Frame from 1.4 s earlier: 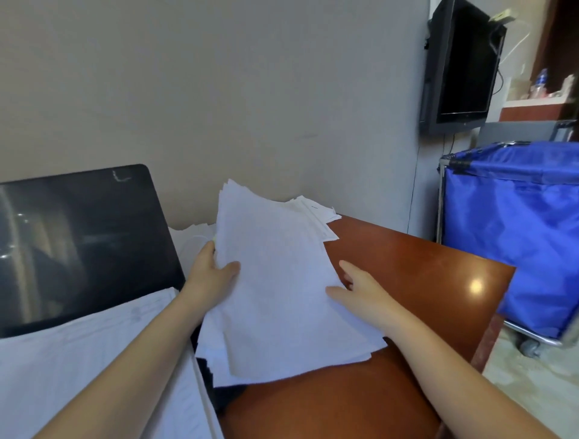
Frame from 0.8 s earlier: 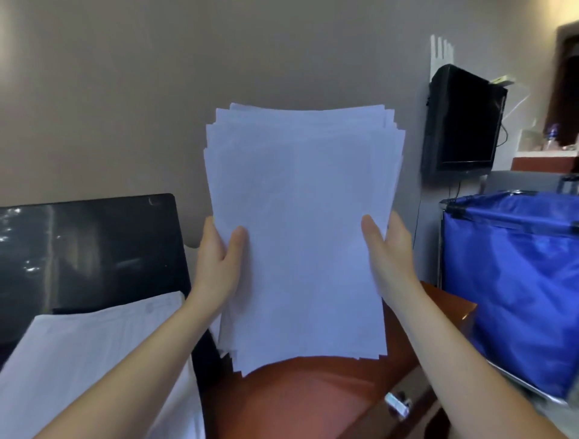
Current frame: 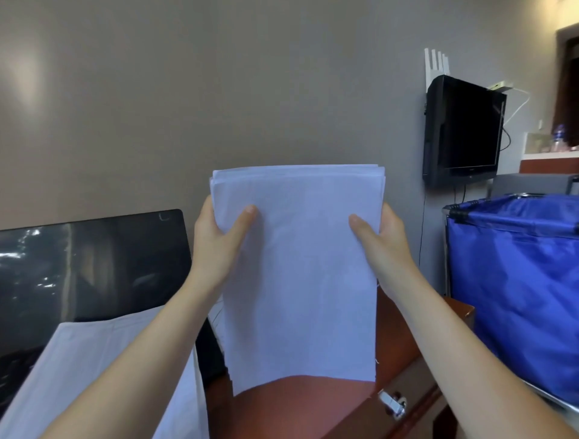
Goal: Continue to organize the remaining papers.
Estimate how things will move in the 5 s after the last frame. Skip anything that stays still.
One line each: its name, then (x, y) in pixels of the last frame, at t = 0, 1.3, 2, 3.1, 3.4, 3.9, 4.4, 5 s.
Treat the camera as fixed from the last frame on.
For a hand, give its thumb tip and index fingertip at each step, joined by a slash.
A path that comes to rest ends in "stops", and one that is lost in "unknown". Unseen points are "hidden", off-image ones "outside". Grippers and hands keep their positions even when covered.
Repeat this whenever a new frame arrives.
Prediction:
stack of blank white paper: (299, 272) (298, 272) (300, 271) (152, 382) (153, 384) (96, 369) stops
left hand: (253, 205)/(245, 188) (240, 161)/(237, 197) (261, 255)/(262, 256) (43, 364)/(21, 393) (46, 384)/(33, 365) (165, 328)/(168, 317) (243, 310)/(240, 297) (231, 296)/(238, 292)
right hand: (350, 214)/(349, 198) (318, 183)/(333, 158) (327, 256)/(322, 255) (172, 331)/(168, 325) (169, 342)/(181, 346) (236, 309)/(238, 304) (270, 288)/(281, 278) (279, 283)/(283, 280)

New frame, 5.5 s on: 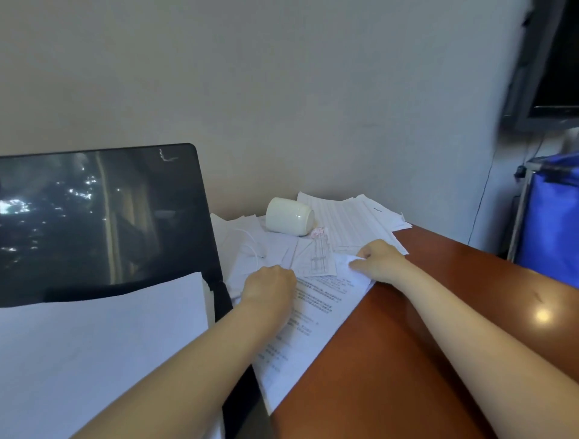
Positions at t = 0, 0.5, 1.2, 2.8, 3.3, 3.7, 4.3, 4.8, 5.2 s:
sheaf of printed tables and forms: (348, 223) (349, 224) (352, 196) (309, 246) (322, 254) (322, 289) (339, 325) (308, 308) (294, 302)
printed form with signature boxes: hidden hidden hidden (376, 196) (432, 229) (413, 255) (378, 304) (309, 303) (293, 292)
left hand: (272, 284)/(280, 277) (326, 273)/(316, 263) (307, 210)/(314, 223) (276, 233)/(272, 214) (280, 232)/(276, 221) (271, 271)/(263, 261) (265, 284)/(276, 289) (251, 262)/(263, 264) (253, 264)/(266, 251)
right hand: (354, 264)/(364, 265) (372, 244)/(395, 240) (408, 236)/(403, 229) (411, 217)/(413, 213) (455, 250)/(457, 241) unknown

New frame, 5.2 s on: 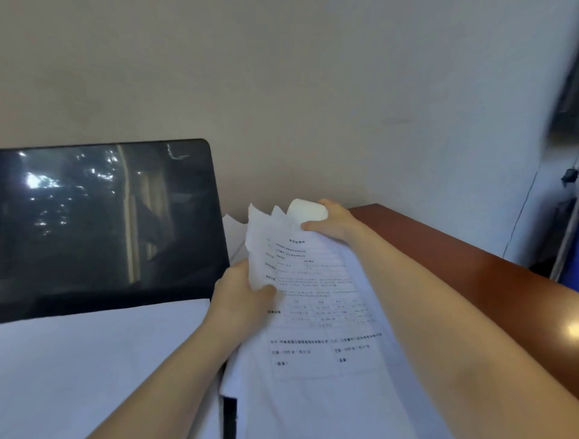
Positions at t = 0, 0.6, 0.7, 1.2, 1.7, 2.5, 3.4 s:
sheaf of printed tables and forms: (312, 330) (324, 322) (325, 322) (331, 321) (312, 325) (284, 364) (275, 342)
white ceramic cup: (307, 213) (354, 211) (356, 211) (364, 213) stops
printed form with signature boxes: (312, 321) (322, 318) (322, 318) (327, 316) (309, 319) (284, 357) (272, 334)
contract with dense text and QR code: (324, 366) (324, 366) (324, 366) (324, 366) (324, 366) (390, 323) (441, 345)
left hand: (266, 284)/(281, 269) (267, 285)/(275, 267) (267, 284)/(274, 266) (268, 284)/(275, 269) (247, 256)/(259, 248) (202, 320)/(217, 297) (191, 318)/(201, 298)
right hand: (301, 225)/(314, 207) (345, 223)/(368, 202) (348, 222)/(370, 201) (367, 225)/(384, 196) (368, 269)/(374, 247) (382, 312)/(381, 300) (374, 341)/(368, 325)

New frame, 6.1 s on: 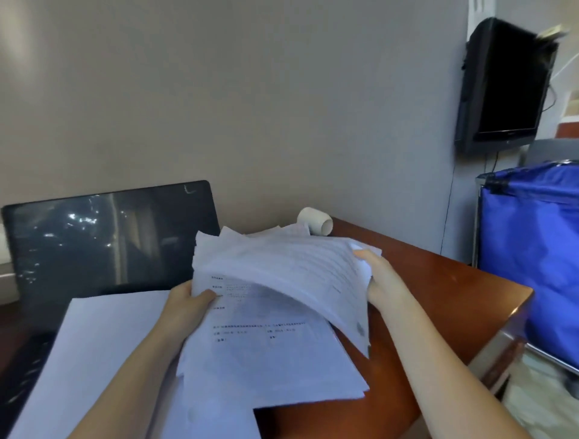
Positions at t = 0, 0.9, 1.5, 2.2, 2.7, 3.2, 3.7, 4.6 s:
sheaf of printed tables and forms: (271, 335) (285, 292) (327, 255) (289, 219) (218, 258) (209, 259) (211, 261) (242, 303)
contract with dense text and QR code: (303, 276) (290, 291) (327, 257) (289, 219) (218, 258) (209, 259) (211, 261) (212, 338)
table sheet with red stamp: hidden hidden hidden hidden (285, 245) (287, 230) (303, 219) (265, 280)
left hand: (213, 294)/(220, 294) (236, 247)/(240, 228) (275, 182)/(265, 178) (251, 232)/(261, 232) (183, 260)/(193, 263) (176, 266)/(186, 271) (178, 268)/(186, 268) (204, 278)/(214, 286)
right hand: (348, 252)/(340, 245) (329, 253)/(331, 243) (377, 203)/(378, 174) (323, 208)/(319, 207) (302, 255)/(304, 255) (307, 243)/(301, 253) (318, 241)/(313, 254) (301, 255)/(294, 260)

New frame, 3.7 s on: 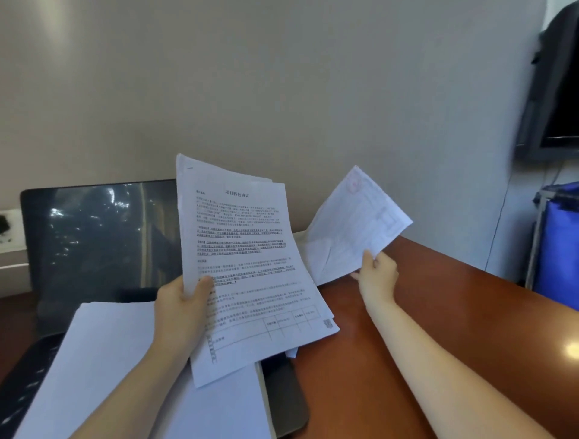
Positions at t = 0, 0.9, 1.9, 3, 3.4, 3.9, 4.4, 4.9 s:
sheaf of printed tables and forms: (246, 270) (279, 325) (248, 284) (247, 288) (284, 304) (323, 303) (304, 282) (308, 332)
contract with dense text and QR code: (246, 270) (242, 365) hidden hidden hidden hidden hidden hidden
table sheet with red stamp: (353, 226) (306, 297) (254, 284) (251, 288) (287, 305) (328, 304) (310, 283) (316, 358)
stapled text document: hidden hidden (312, 255) (355, 252) (396, 261) (417, 274) (482, 252) (359, 281)
left hand: (208, 275)/(217, 275) (237, 289)/(248, 301) (197, 276)/(195, 287) (200, 281)/(201, 282) (236, 290)/(243, 285) (283, 280)/(287, 283) (263, 270)/(266, 268) (278, 285)/(284, 290)
right hand: (368, 254)/(360, 268) (347, 269)/(338, 274) (320, 269)/(319, 271) (389, 238)/(383, 247) (436, 245)/(420, 275) (424, 298)/(414, 299) (482, 282)/(485, 272) (412, 282)/(405, 279)

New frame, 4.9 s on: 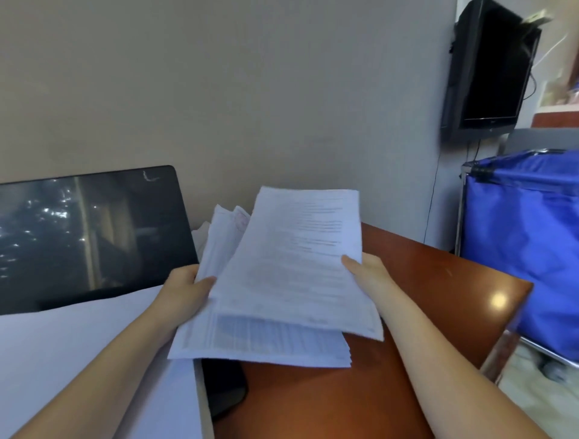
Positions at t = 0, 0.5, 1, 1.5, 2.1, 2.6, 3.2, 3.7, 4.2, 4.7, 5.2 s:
sheaf of printed tables and forms: (249, 317) (261, 299) (219, 270) (213, 263) (221, 269) (245, 294) (211, 268) (205, 264) (206, 263) (204, 260) (208, 259)
stapled text document: (299, 262) (263, 299) (219, 270) (213, 263) (221, 269) hidden hidden hidden hidden hidden hidden
document with title cover page: hidden hidden (283, 238) (264, 216) (354, 214) (254, 285) (211, 264) (204, 260) stops
loose white sheets with small table: hidden hidden hidden hidden hidden hidden (261, 241) (252, 232) (261, 224) (276, 251) (291, 273)
left hand: (215, 275)/(222, 280) (217, 277)/(223, 280) (170, 260)/(174, 262) (159, 260)/(162, 260) (173, 263)/(178, 263) (186, 268)/(191, 283) (159, 256)/(159, 256) (154, 256)/(149, 256) (152, 257)/(147, 257) (151, 258)/(146, 260) (155, 258)/(152, 257)
right hand: (344, 257)/(340, 255) (305, 272)/(309, 272) (285, 249)/(289, 250) (276, 245)/(276, 249) (375, 226)/(381, 224) (287, 257)/(283, 253) (287, 242)/(291, 240) (254, 250)/(260, 260) (277, 233)/(275, 248) (308, 233)/(312, 250) (331, 254)/(334, 260)

